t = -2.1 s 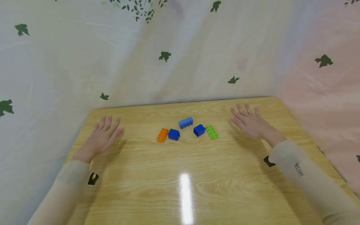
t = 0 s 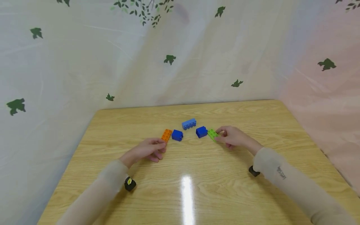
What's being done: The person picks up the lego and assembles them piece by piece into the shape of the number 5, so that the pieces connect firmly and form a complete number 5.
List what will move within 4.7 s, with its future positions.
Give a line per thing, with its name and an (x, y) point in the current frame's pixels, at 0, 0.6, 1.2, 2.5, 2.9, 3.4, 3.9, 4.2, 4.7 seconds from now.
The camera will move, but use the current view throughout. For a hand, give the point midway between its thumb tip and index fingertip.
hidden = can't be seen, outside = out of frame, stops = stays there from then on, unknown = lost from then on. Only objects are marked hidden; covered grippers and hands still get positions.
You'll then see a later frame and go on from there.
lime green flat lego plate: (213, 134) (206, 146) (189, 153) stops
left hand: (167, 145) (173, 145) (183, 149) (183, 153) stops
right hand: (216, 136) (209, 146) (194, 151) (199, 141) (205, 128) (203, 131) (203, 133) (203, 134) (200, 136)

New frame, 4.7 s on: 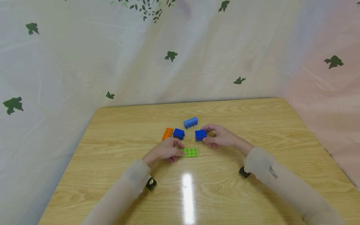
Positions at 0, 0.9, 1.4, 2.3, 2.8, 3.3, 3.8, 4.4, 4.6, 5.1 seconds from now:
dark blue square lego brick: (201, 135) (198, 146) (196, 148) (194, 149) stops
right hand: (202, 135) (197, 145) (194, 148) (191, 149) (191, 149) (192, 150) (197, 120) (195, 120) (195, 122) (195, 125)

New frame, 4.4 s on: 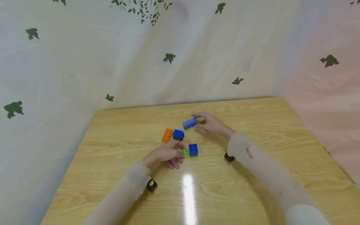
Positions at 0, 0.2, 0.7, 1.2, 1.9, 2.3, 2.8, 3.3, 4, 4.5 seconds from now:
light blue long lego brick: (190, 124) (190, 125) (191, 126) (191, 126) (193, 128) (192, 130) (190, 140) (189, 143) (188, 146) (189, 147)
left hand: (185, 152) (185, 152) (185, 152) (186, 152) (186, 153) (183, 143) (187, 138) (187, 144) stops
right hand: (194, 121) (194, 122) (194, 126) (195, 126) (197, 127) (197, 128) (195, 137) (195, 143) (194, 146) (195, 147)

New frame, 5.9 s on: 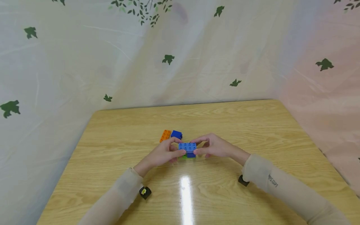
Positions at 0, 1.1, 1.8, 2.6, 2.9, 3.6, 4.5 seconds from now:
dark blue square lego brick: (177, 134) (177, 134) (177, 134) (177, 135) (178, 136) (180, 136) (182, 143)
left hand: (185, 147) (185, 147) (180, 136) (181, 135) (182, 137) (183, 137) (184, 143)

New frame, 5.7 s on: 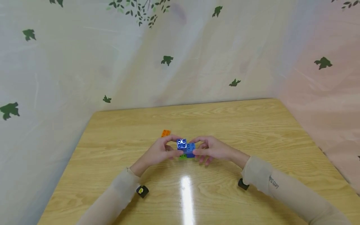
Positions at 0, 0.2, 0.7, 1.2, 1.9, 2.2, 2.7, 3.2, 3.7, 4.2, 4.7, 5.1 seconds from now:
left hand: (184, 147) (184, 147) (184, 147) (182, 147) (183, 146) (184, 147) (184, 149) (183, 149) (177, 144) (169, 137) stops

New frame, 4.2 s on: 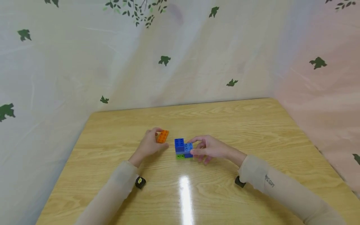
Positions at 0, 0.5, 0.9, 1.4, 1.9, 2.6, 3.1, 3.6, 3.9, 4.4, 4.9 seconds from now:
orange flat lego plate: (163, 136) (163, 136) (164, 136) (165, 136) (165, 136) (169, 128) (178, 130) (183, 139) stops
left hand: (166, 137) (166, 137) (166, 137) (166, 139) (165, 139) (170, 130) (177, 132) (182, 142) stops

